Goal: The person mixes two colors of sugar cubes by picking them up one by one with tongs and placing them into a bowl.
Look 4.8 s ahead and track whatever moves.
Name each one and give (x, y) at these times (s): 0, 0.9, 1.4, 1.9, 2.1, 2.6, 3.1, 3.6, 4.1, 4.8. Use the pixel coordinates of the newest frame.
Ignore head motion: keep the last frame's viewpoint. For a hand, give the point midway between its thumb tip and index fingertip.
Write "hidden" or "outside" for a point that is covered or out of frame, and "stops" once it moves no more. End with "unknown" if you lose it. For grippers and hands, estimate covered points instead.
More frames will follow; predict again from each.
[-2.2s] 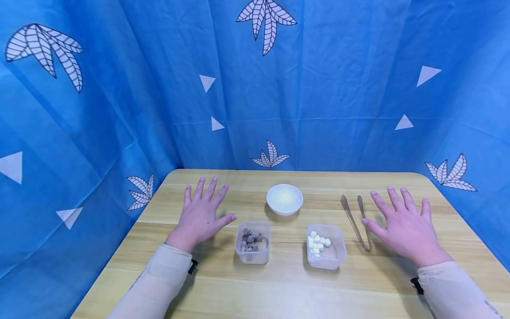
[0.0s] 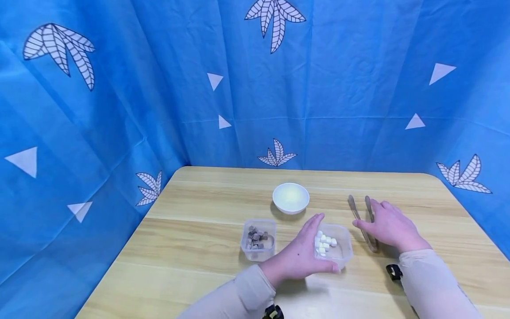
metal tongs: (363, 222) (367, 216) (364, 207) (363, 205) (362, 210) (359, 230) (353, 232) (347, 235) (350, 232) (343, 211)
white sugar cube: (320, 234) (320, 234) (320, 234) (320, 234) (320, 234) (320, 234) hidden hidden hidden (312, 209)
right hand: (359, 212) (371, 228) (372, 215) (369, 207) (370, 212) (363, 234) (356, 241) (353, 245) (355, 239) (350, 217)

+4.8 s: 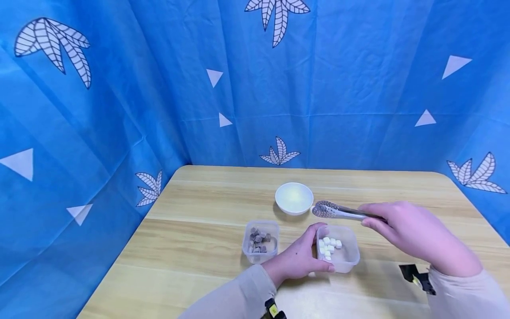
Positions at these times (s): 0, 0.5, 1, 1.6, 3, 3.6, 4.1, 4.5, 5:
metal tongs: (349, 213) (334, 200) (332, 204) (335, 205) (355, 232) (353, 232) (360, 228) (360, 220) (345, 203)
white sugar cube: (316, 210) (307, 195) (306, 200) (299, 202) stops
white sugar cube: hidden hidden hidden hidden hidden hidden (326, 232) (323, 222) (309, 200)
right hand: (357, 219) (340, 207) (337, 210) (339, 210) (364, 234) (359, 234) (367, 229) (368, 222) (354, 206)

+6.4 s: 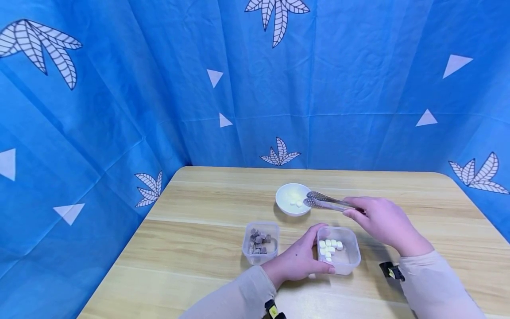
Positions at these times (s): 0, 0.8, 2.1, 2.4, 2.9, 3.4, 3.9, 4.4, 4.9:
metal tongs: (334, 204) (352, 205) (354, 233) (352, 237) (350, 234) (356, 228) (344, 213) (334, 204) (330, 202)
white sugar cube: hidden hidden hidden hidden hidden (326, 230) (311, 211) (304, 201) (303, 198)
right hand: (342, 207) (358, 208) (361, 233) (358, 237) (355, 237) (364, 229) (353, 216) (342, 209) (337, 209)

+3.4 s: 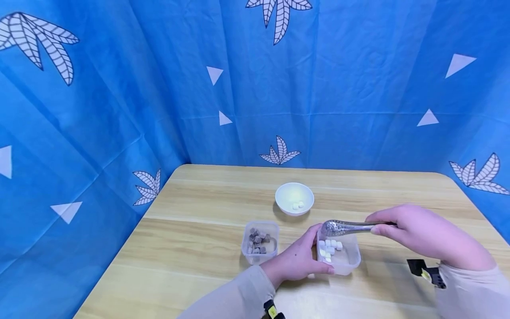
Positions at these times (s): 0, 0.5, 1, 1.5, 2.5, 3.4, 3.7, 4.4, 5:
metal tongs: (357, 228) (345, 212) (334, 203) (331, 201) (342, 206) (355, 238) (350, 244) (350, 239) (356, 231)
white sugar cube: (326, 229) (311, 210) (305, 200) (304, 197) (290, 202) stops
right hand: (364, 228) (354, 215) (343, 208) (337, 208) (348, 209) (363, 237) (355, 243) (356, 239) (365, 232)

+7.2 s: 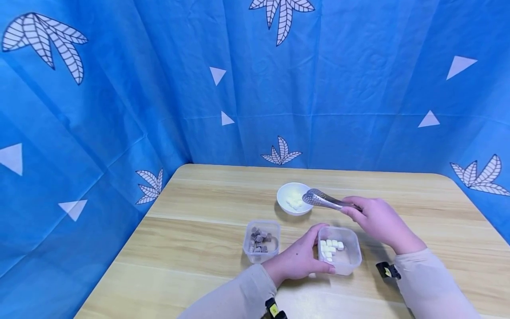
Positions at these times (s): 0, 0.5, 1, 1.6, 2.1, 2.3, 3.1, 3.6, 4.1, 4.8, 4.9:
metal tongs: (331, 202) (350, 201) (369, 199) (366, 231) (361, 246) (357, 248) (356, 246) (354, 250) (362, 237) (348, 208) (345, 205)
white sugar cube: hidden hidden hidden hidden hidden hidden hidden (331, 256) (331, 242) (314, 205) (312, 198)
right hand: (338, 207) (358, 207) (375, 203) (372, 232) (368, 247) (362, 250) (361, 250) (359, 253) (367, 239) (354, 212) (351, 208)

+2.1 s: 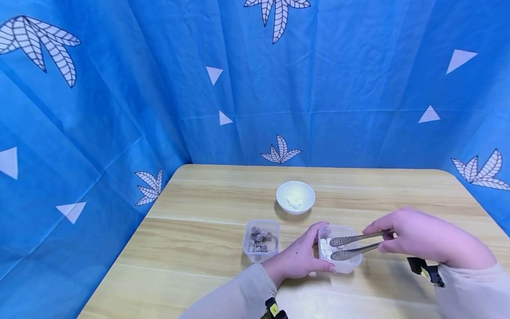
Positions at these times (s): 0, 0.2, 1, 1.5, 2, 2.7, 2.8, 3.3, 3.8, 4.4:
metal tongs: (360, 244) (356, 246) (356, 244) (353, 248) (362, 235) (347, 206) (344, 203) (336, 202) (337, 203) (355, 206)
white sugar cube: hidden hidden hidden (330, 255) (331, 240) (313, 203) (311, 197) (307, 198) (300, 202) hidden
right hand: (367, 245) (362, 248) (361, 248) (358, 251) (367, 237) (353, 210) (350, 206) (341, 206) (343, 206) (360, 209)

